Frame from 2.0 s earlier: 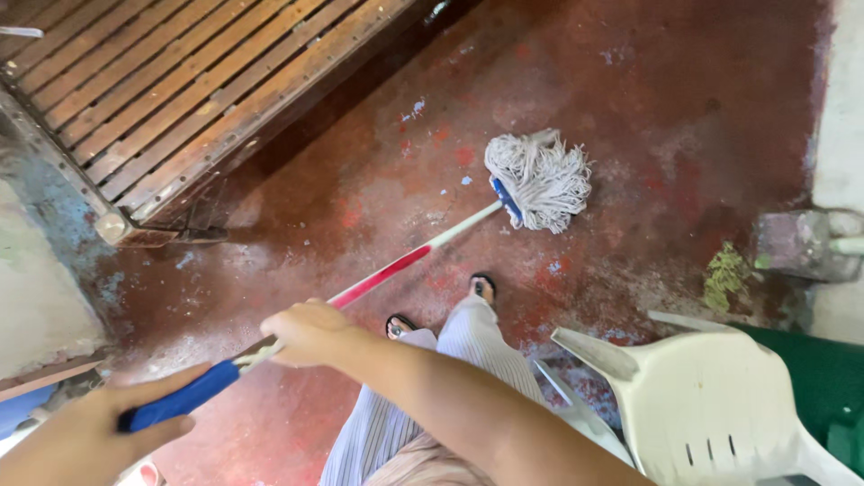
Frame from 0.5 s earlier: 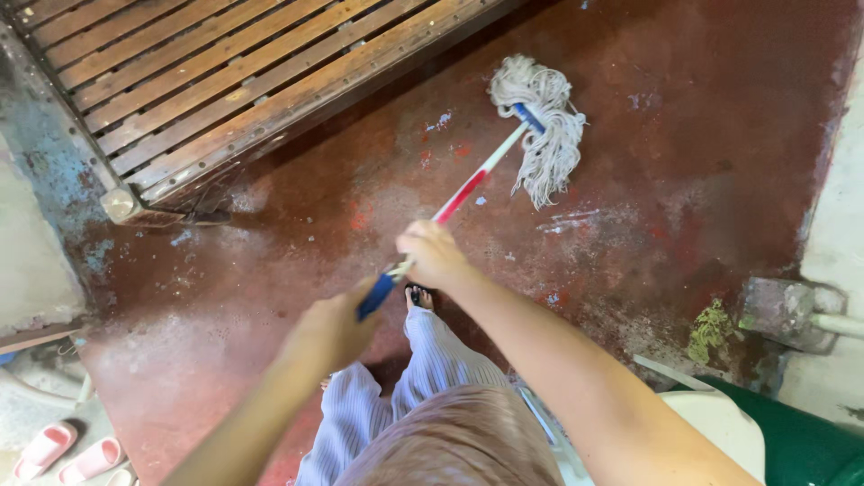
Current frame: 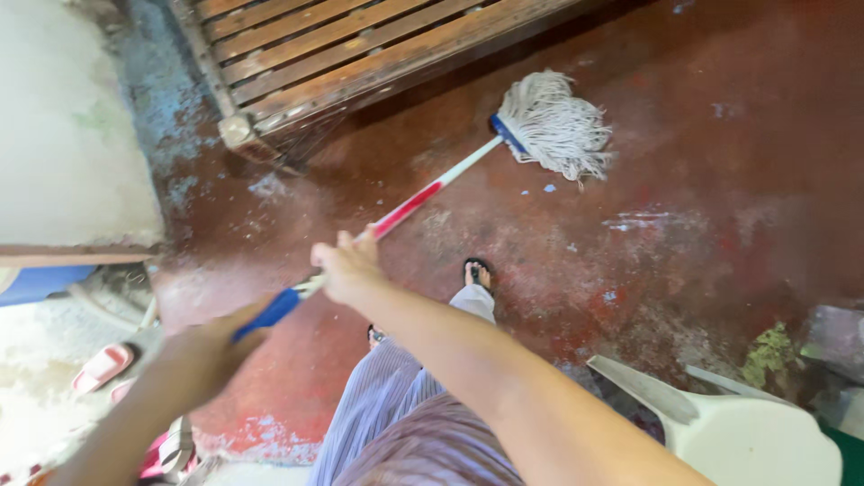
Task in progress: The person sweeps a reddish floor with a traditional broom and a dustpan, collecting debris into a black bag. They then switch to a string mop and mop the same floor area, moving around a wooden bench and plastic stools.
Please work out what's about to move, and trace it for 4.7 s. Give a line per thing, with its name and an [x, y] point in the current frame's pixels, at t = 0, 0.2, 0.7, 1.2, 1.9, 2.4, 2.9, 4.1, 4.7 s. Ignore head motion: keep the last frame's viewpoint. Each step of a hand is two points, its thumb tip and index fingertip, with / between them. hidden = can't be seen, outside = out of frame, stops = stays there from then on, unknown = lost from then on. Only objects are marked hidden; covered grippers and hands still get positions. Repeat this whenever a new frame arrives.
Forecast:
string mop with red and white handle: [429, 190] [335, 217] [388, 210] [222, 293] [442, 161] [265, 167] [346, 236] [437, 357] [438, 352]
left hand: [265, 334]/[271, 298] [101, 393]/[111, 345] [309, 373]/[308, 328] outside [306, 266]/[326, 228] outside [146, 286]/[197, 255] [218, 348]/[253, 316] [229, 334]/[261, 297]
right hand: [326, 279]/[316, 266] [195, 313]/[201, 304] [361, 288]/[357, 282] [10, 430]/[29, 416] [372, 240]/[382, 232] [41, 176]/[64, 172] [277, 267]/[278, 254] [314, 331]/[322, 328] [327, 308]/[329, 305]

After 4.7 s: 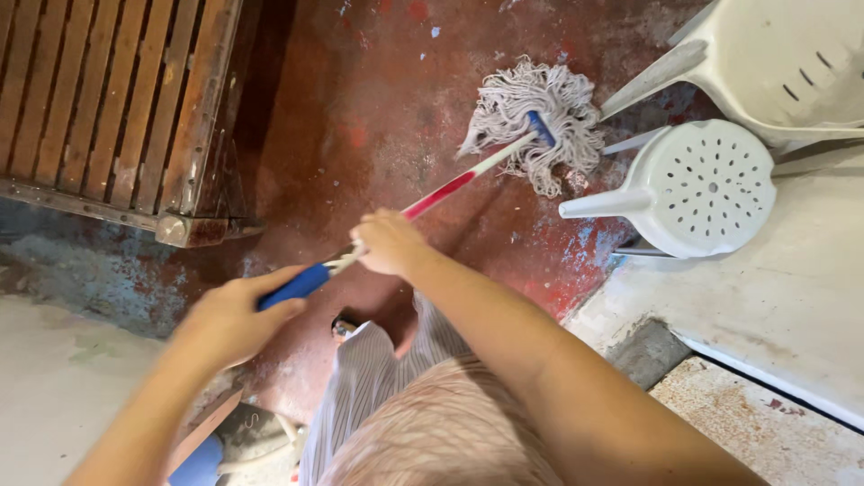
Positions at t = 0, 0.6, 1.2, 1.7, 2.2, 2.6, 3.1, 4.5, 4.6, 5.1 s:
string mop with red and white handle: [466, 178] [302, 264] [202, 328] [300, 277] [297, 258] [189, 297] [266, 326] [328, 359] [334, 359] [395, 382]
left hand: [302, 307]/[297, 268] [12, 442]/[34, 393] outside [152, 446]/[158, 395] [58, 425]/[98, 359] outside outside/[64, 391] [5, 423]/[43, 372] [8, 404]/[40, 355] [186, 416]/[220, 371]
right hand: [363, 250]/[362, 248] [142, 354]/[151, 346] [57, 398]/[75, 393] [254, 348]/[254, 347] [190, 357]/[219, 334] outside/[24, 346] [194, 356]/[200, 349] [119, 355]/[151, 342] [136, 343]/[166, 341] [323, 341]/[327, 338]

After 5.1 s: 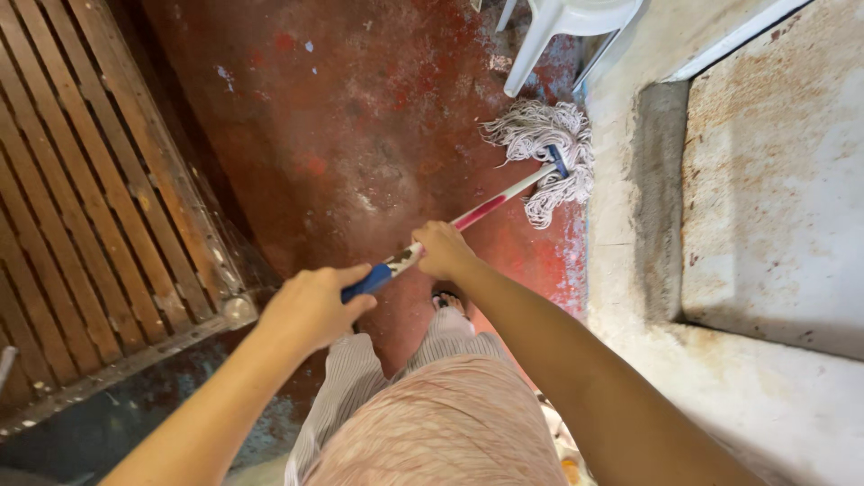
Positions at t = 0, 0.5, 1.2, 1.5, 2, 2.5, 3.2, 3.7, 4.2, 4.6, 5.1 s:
string mop with red and white handle: [495, 203] [316, 270] [410, 278] [315, 294] [443, 316] [360, 297] [442, 371] [419, 356] [389, 234] [372, 189] [365, 125]
left hand: [370, 306]/[367, 271] outside/[23, 335] [232, 360]/[260, 322] outside/[27, 315] [269, 363]/[290, 328] [57, 324]/[91, 278] [231, 359]/[281, 322] [65, 281]/[129, 238] outside/[22, 254] [142, 338]/[148, 296] [83, 401]/[73, 341]
right hand: [420, 253]/[421, 249] [145, 323]/[170, 309] [333, 307]/[340, 301] [137, 319]/[170, 309] [359, 323]/[363, 314] [197, 302]/[207, 297] [348, 330]/[349, 329] [254, 311]/[260, 306] [172, 274]/[185, 265] [258, 271]/[264, 255] [192, 259]/[205, 248]

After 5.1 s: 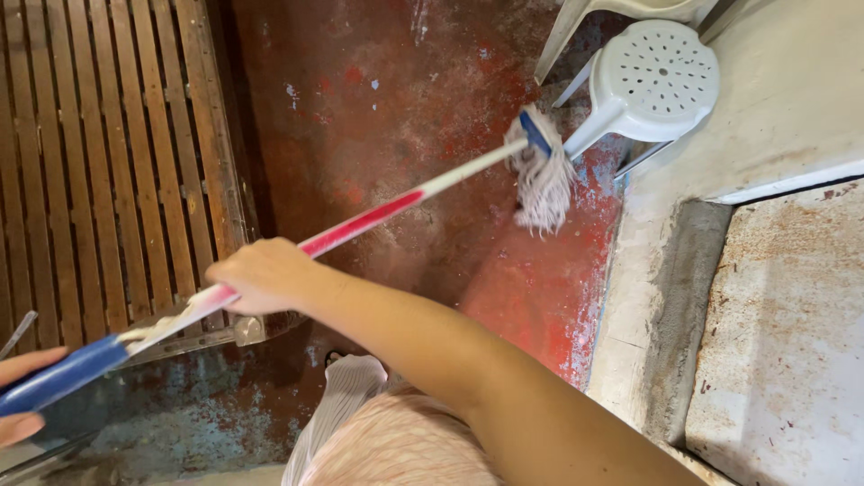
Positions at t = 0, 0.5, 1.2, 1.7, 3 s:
string mop with red and white handle: [409, 200] [410, 229] [394, 329] [460, 257] [303, 288]
left hand: [83, 414]/[90, 347] [182, 347]/[228, 289] [0, 297]/[95, 253] [238, 320]/[291, 271] outside
right hand: [220, 304]/[234, 294] [315, 272]/[328, 256] [234, 295]/[242, 290] [376, 261]/[376, 251] [96, 256]/[113, 245]

